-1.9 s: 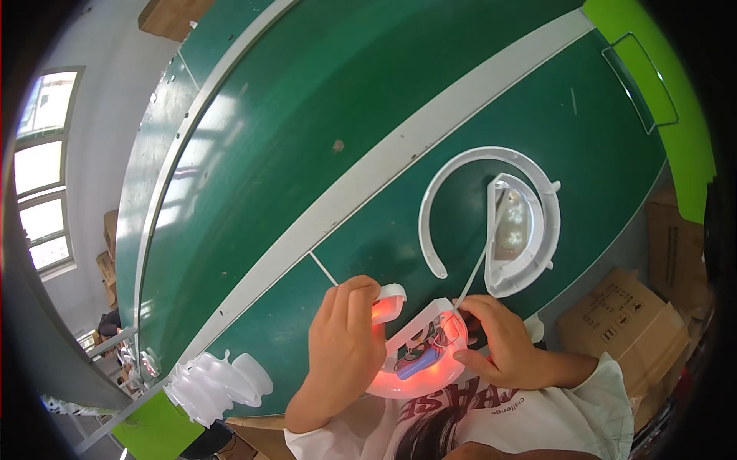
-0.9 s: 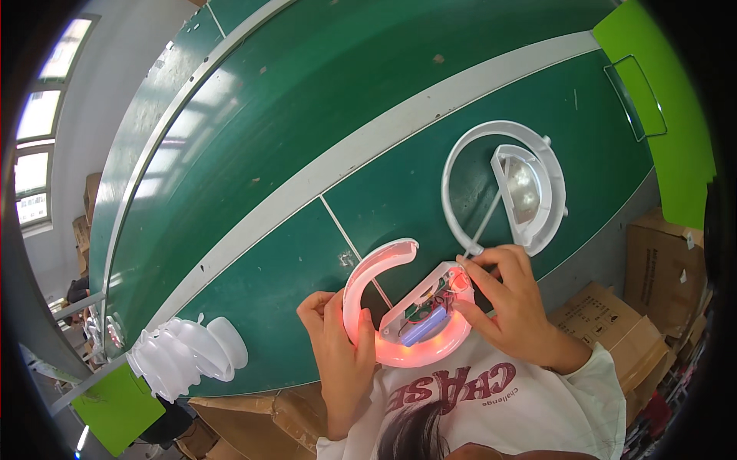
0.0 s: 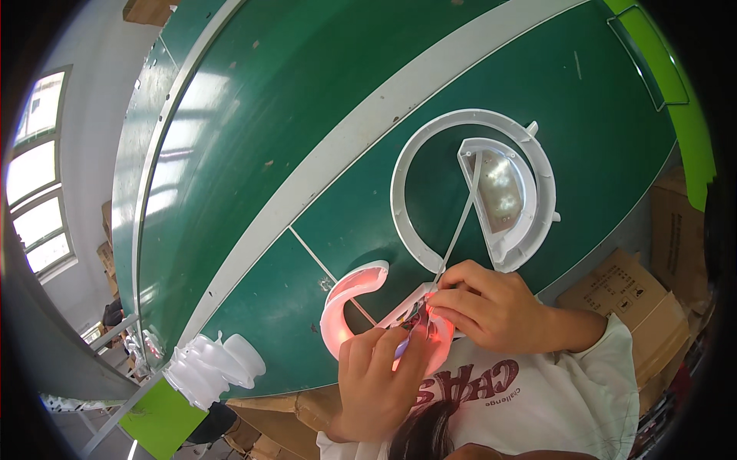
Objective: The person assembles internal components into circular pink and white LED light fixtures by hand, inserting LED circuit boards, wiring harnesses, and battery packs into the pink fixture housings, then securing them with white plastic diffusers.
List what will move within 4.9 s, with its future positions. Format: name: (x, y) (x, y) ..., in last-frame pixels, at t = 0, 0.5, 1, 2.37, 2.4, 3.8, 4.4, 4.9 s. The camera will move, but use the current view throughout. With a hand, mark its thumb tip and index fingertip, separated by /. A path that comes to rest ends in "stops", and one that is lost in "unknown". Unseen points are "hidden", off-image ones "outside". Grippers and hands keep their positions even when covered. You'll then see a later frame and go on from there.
left hand: (421, 350)/(420, 330) (417, 350)/(415, 338) (405, 340)/(410, 319) (412, 317)/(402, 322) (412, 316)/(402, 322) (435, 335)/(428, 323) (418, 333)/(417, 322) (412, 331)/(421, 317)
right hand: (440, 313)/(436, 298) (446, 315)/(436, 304) (445, 316)/(436, 304) (456, 314)/(438, 305) (455, 314)/(438, 305) (462, 352)/(460, 342) (449, 356)/(444, 332) (455, 349)/(455, 334)

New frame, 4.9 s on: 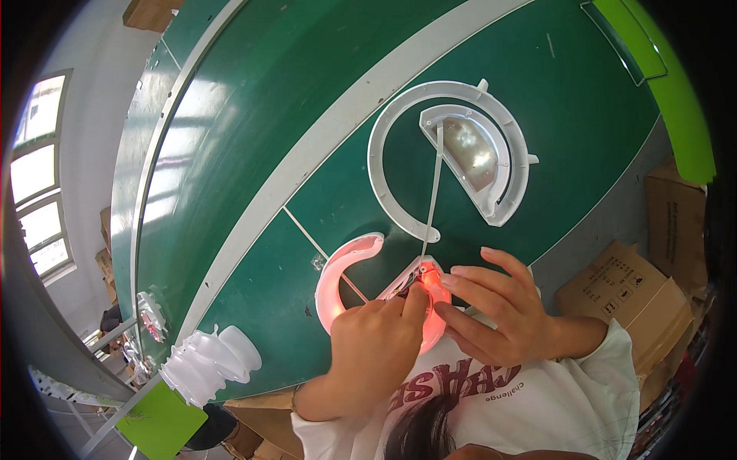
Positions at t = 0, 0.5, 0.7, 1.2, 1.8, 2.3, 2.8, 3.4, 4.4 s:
pink lit fixture housing with purple battery: (382, 294) (382, 296) (381, 294) (379, 296) (387, 304) (324, 243) outside stops
white ring-shaped fixture cover: (463, 156) (463, 156) (463, 156) (463, 156) (463, 156) (439, 67) outside hidden hidden
pink lit fixture housing with blue battery: (151, 323) (151, 323) (151, 323) (151, 323) (151, 323) (151, 323) (151, 323) (153, 292) (235, 325)
white ring-shaped fixture cover: hidden hidden (143, 299) (143, 299) (143, 299) (143, 299) (143, 299) (143, 299) (274, 212)
left hand: (404, 309)/(412, 293) (402, 325)/(411, 290) (395, 346)/(401, 311) (405, 336)/(390, 314) (350, 322)/(313, 299) (287, 222)/(267, 201) (230, 88)/(223, 91) (177, 293)/(170, 287) (301, 322)/(287, 314)
right hand: (448, 323)/(446, 306) (426, 340)/(431, 304) (418, 340)/(430, 294) (416, 336)/(412, 306) (506, 249)/(499, 192) (500, 133)/(484, 110) outside (218, 246)/(191, 253) (418, 155)/(388, 159)

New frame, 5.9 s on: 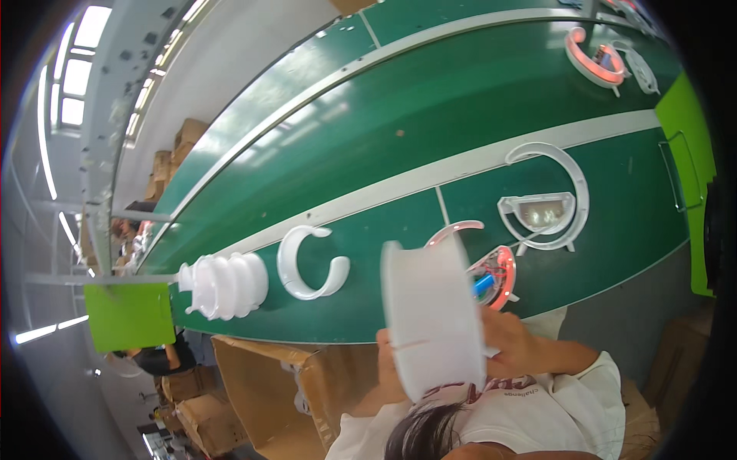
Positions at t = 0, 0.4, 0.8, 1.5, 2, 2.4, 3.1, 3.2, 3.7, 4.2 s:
pink lit fixture housing with blue battery: (481, 274) (481, 274) (481, 274) (481, 274) (481, 274) (479, 275) (471, 275) (475, 274) (473, 282) (478, 292)
white C-shaped diffuser: (433, 316) (539, 244) (454, 301) (458, 304) (461, 296) (457, 293) (455, 289) (459, 289) (464, 296) (468, 297)
left hand: (424, 334)/(419, 321) (423, 291)/(413, 268) (396, 305)/(394, 283) (421, 309)/(411, 302) (445, 311)/(440, 283) (489, 307)/(499, 285) (479, 291)/(485, 271) (467, 295)/(474, 268) (435, 274)/(426, 246) (452, 294)/(434, 253)
right hand: (470, 353)/(452, 335) (571, 324)/(558, 317) (500, 355)/(492, 349) (504, 344)/(498, 330) (494, 347)/(489, 332) (489, 351)/(485, 335) (499, 333)/(496, 317) (503, 334)/(497, 318) (502, 327)/(522, 290) (513, 319)/(522, 280)

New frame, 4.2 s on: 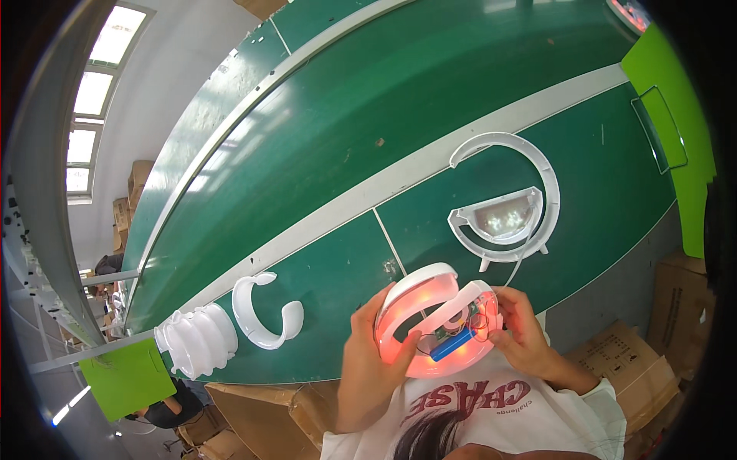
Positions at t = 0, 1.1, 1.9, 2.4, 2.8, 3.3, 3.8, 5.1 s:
pink lit fixture housing with blue battery: (439, 322) (439, 326) (439, 319) (437, 313) (434, 314) (433, 307) stops
white C-shaped diffuser: (431, 323) (432, 329) (433, 322) (431, 315) (427, 316) (426, 310) stops
left hand: (411, 326)/(381, 288) (392, 349)/(387, 306) (386, 330)/(381, 300) (394, 317)/(378, 291) (409, 333)/(407, 314) (459, 325)/(476, 295) (454, 316)/(454, 306) (454, 301)/(445, 295)
right hand: (485, 339)/(490, 291) (484, 335)/(480, 281) (482, 323)/(483, 277) (475, 321)/(485, 281) (491, 316)/(499, 287) (487, 301)/(483, 284) (476, 308)/(470, 290) (479, 305)/(472, 291)

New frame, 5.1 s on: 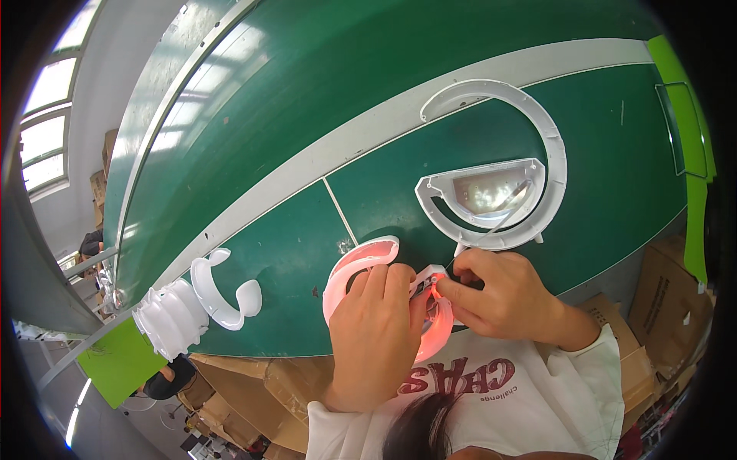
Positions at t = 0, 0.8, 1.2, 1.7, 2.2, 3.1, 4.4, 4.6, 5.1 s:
left hand: (420, 292)/(409, 287) (401, 325)/(391, 308) (407, 318)/(414, 306) (419, 320)/(425, 296) (409, 324)/(420, 296) (397, 323)/(420, 298) (400, 318)/(398, 307) (404, 314)/(402, 306) (403, 324)/(418, 307)
right hand: (450, 298)/(442, 283) (456, 325)/(451, 313) (446, 314)/(441, 303) (448, 333)/(443, 319) (424, 337)/(443, 306) (438, 334)/(447, 302) (433, 317)/(449, 291) (448, 300)/(459, 290) (445, 306)/(452, 301)

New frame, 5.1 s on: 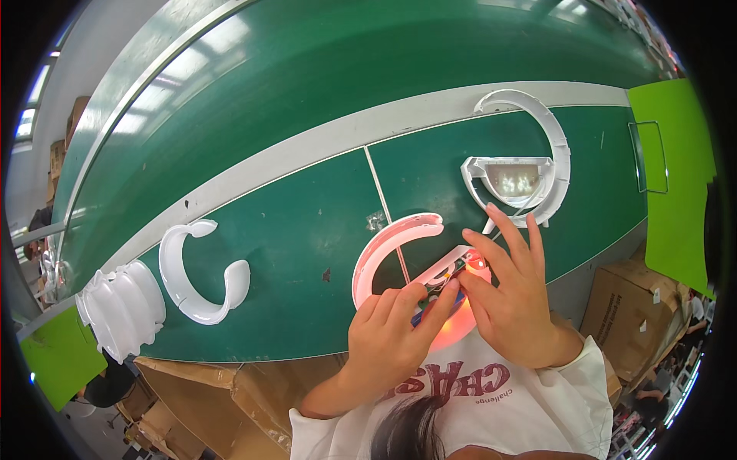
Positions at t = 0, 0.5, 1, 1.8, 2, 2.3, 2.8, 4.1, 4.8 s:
pink lit fixture housing with blue battery: (420, 279) (442, 277) (447, 281) (428, 289) (433, 287) (436, 291) (465, 439) (317, 26) hidden
white ring-shaped fixture cover: (517, 170) (517, 170) (517, 170) (517, 170) (517, 170) (517, 170) (517, 170) (463, 4) hidden
white C-shaped diffuser: (413, 282) (435, 278) (440, 283) (421, 291) (426, 290) (428, 294) (455, 439) (308, 27) hidden
left hand: (425, 309)/(452, 284) (415, 313)/(442, 283) (396, 319)/(419, 293) (399, 334)/(408, 306) (405, 334)/(412, 304) (399, 330)/(409, 303) (385, 289)/(349, 254) (294, 41)/(280, 40) (440, 193)/(455, 172)
right hand: (472, 285)/(478, 280) (488, 306)/(485, 284) (471, 312)/(472, 288) (433, 322)/(448, 298) (444, 318)/(451, 294) (534, 394)/(538, 400) (537, 306)/(539, 304) (468, 47)/(463, 29) (444, 199)/(446, 198)

